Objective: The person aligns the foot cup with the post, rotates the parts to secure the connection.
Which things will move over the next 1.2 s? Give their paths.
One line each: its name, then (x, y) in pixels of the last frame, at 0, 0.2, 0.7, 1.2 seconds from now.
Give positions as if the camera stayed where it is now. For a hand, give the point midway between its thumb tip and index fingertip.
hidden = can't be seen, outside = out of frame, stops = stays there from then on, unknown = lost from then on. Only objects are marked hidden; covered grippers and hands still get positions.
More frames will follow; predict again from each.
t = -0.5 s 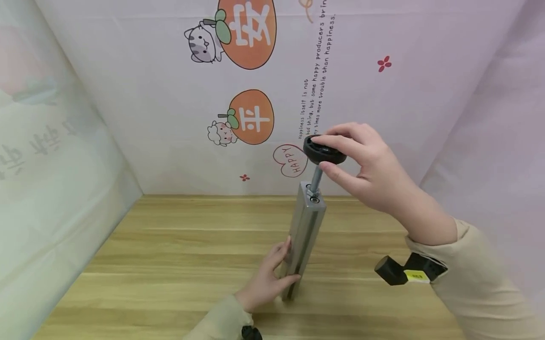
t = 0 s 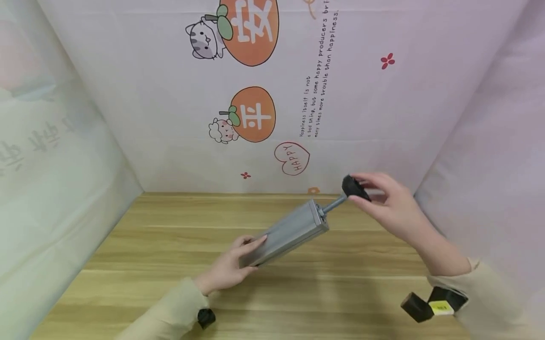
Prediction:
aluminum post with black foot cup: (294, 230) (287, 236) (269, 248) (267, 252)
left hand: (268, 253) (258, 254) (250, 255) (252, 253)
right hand: (354, 187) (352, 208) (343, 238) (340, 245)

